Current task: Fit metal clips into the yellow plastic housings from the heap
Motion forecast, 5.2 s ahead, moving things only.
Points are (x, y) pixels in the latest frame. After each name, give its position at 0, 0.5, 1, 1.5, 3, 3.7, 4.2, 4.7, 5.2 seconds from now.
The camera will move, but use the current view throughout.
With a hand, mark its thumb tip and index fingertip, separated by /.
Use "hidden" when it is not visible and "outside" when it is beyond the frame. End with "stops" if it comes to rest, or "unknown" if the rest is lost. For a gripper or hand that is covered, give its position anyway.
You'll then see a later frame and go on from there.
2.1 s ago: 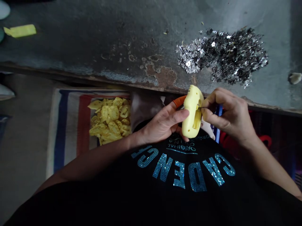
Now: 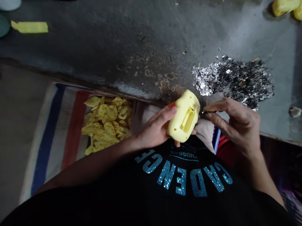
yellow plastic housing: (184, 117) (192, 130) (193, 133) (196, 135) (178, 109) (185, 115) (188, 120) (193, 123) (194, 123)
small metal clip: (204, 112) (202, 121) (204, 127) (205, 126) hidden hidden hidden hidden hidden
left hand: (175, 105)/(192, 108) (188, 119)/(206, 120) (190, 122)/(208, 123) (192, 126)/(207, 122) (174, 113)/(179, 92) (182, 119)/(186, 99) (187, 125)/(191, 104) (191, 125)/(194, 109) (191, 124)/(195, 110)
right hand: (205, 114)/(202, 113) (205, 127)/(198, 128) (208, 131)/(201, 132) (211, 130)/(205, 130) (214, 97)/(210, 96) (221, 101)/(220, 101) (217, 101)/(217, 105) (225, 105)/(223, 106) (226, 106)/(224, 107)

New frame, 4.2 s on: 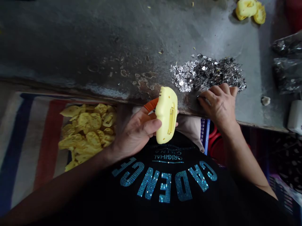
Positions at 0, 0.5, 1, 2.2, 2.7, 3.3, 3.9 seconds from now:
yellow plastic housing: (166, 115) (174, 119) (174, 118) (180, 129) stops
small metal clip: hidden (202, 97) (204, 97) (188, 117) (185, 117) (186, 118) hidden
left hand: (163, 119)/(169, 101) (169, 120)/(175, 105) (169, 120)/(176, 106) (171, 122)/(187, 115) (173, 123)/(185, 117) (169, 122)/(188, 108) (173, 134)/(181, 115)
right hand: (198, 97)/(199, 101) (205, 100)/(204, 101) (206, 101)/(205, 102) (190, 116)/(195, 120) (186, 116)/(188, 120) (189, 119)/(186, 119) (184, 127)/(178, 107)

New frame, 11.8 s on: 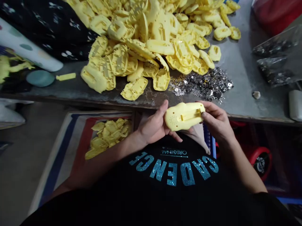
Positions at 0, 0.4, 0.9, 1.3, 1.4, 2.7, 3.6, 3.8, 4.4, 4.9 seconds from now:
yellow plastic housing: (184, 116) (182, 122) (171, 115) (171, 121) (170, 121) (164, 113) (164, 112) (164, 113) (167, 119) (168, 120)
left hand: (169, 97)/(193, 110) (183, 108)/(192, 116) (169, 100)/(181, 110) (168, 110)/(183, 117) (166, 111)/(182, 117) (156, 100)/(175, 107) (157, 99)/(176, 107) (156, 99)/(176, 107) (159, 104)/(176, 111) (160, 106)/(177, 111)
right hand: (202, 113)/(198, 102) (222, 111)/(218, 103) (254, 92)/(257, 93) (187, 118)/(185, 113) (186, 118)/(184, 114) (212, 102)/(210, 101) (207, 100)/(204, 96) (224, 100)/(222, 96) (227, 107)/(224, 105) (227, 104)/(226, 106)

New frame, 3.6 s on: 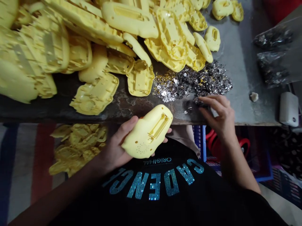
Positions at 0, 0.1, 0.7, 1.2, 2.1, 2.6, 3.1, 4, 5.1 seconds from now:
yellow plastic housing: (148, 132) (149, 131) (153, 133) (154, 135) (174, 141) (169, 149) (173, 148) (171, 147) (170, 152)
small metal clip: hidden hidden hidden hidden (199, 126) (188, 130) (190, 132) (187, 132) hidden
left hand: (134, 115)/(164, 120) (133, 112)/(164, 119) (139, 115)/(165, 118) (141, 120)/(166, 120) (170, 127)/(190, 124) (165, 133)/(186, 135) (172, 134)/(188, 127) (163, 133)/(186, 124) unknown
right hand: (202, 105)/(199, 101) (221, 105)/(219, 100) (223, 112)/(219, 111) (223, 108)/(221, 109) (206, 128)/(204, 128) (192, 133)/(188, 134) (195, 135)/(190, 137) (194, 136)/(186, 135) (173, 144)/(172, 139)

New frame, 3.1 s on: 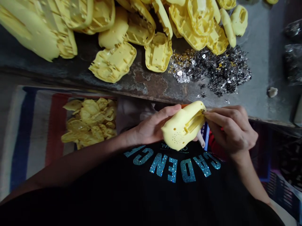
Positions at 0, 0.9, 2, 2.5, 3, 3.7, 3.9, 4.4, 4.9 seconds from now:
yellow plastic housing: (184, 126) (182, 123) (180, 130) (165, 99) (178, 114) (182, 124) stops
small metal clip: hidden hidden hidden hidden (193, 108) (196, 115) (191, 114) (189, 110) (191, 113)
left hand: (188, 108)/(199, 110) (181, 104)/(199, 106) unknown
right hand: (207, 117)/(204, 116) (205, 119)/(199, 114) (185, 121)/(182, 120) (199, 96)/(197, 96) (194, 108)/(194, 109) (195, 115)/(201, 112) (193, 112)/(198, 110) (194, 108)/(199, 107) (198, 115)/(198, 115)

